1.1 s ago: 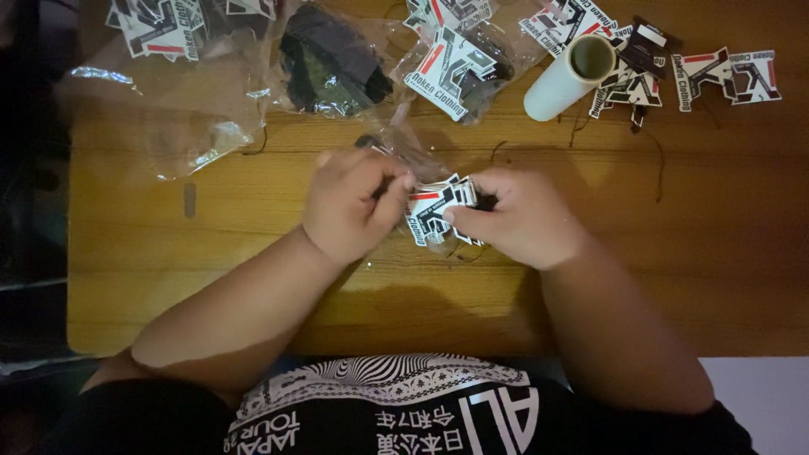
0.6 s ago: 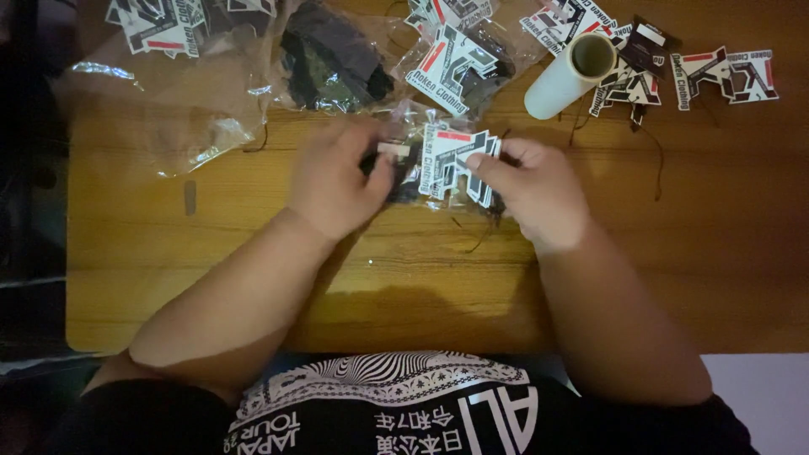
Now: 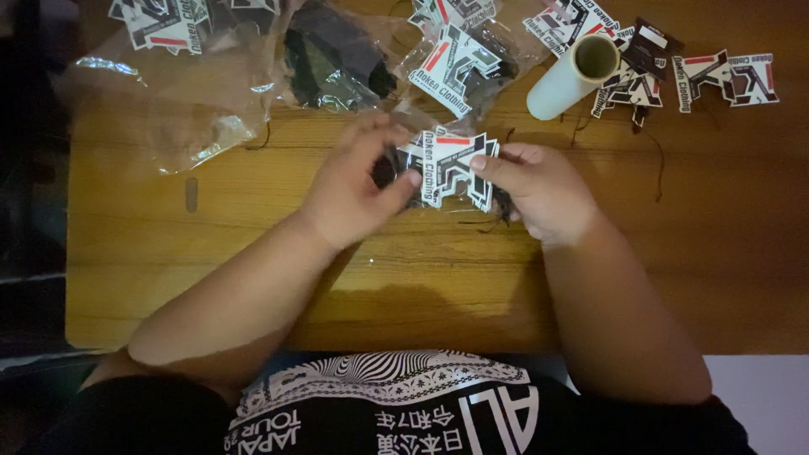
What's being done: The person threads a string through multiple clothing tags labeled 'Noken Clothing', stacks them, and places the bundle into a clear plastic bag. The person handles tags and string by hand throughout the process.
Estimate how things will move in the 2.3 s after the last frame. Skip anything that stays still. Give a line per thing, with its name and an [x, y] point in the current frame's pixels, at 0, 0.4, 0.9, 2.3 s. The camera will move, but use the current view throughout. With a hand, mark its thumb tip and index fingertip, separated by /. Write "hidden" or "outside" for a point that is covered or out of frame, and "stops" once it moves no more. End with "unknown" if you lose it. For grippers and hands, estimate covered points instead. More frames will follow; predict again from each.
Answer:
clear plastic bag with black tags: [407, 159] [407, 162] [403, 142] [410, 162]
left hand: [413, 180]/[401, 141] [426, 203]/[419, 137] [425, 189]/[422, 182] [410, 183]/[416, 139]
right hand: [469, 160]/[477, 176] [467, 156]/[470, 172] [470, 153]/[470, 164] [468, 173]/[470, 133]

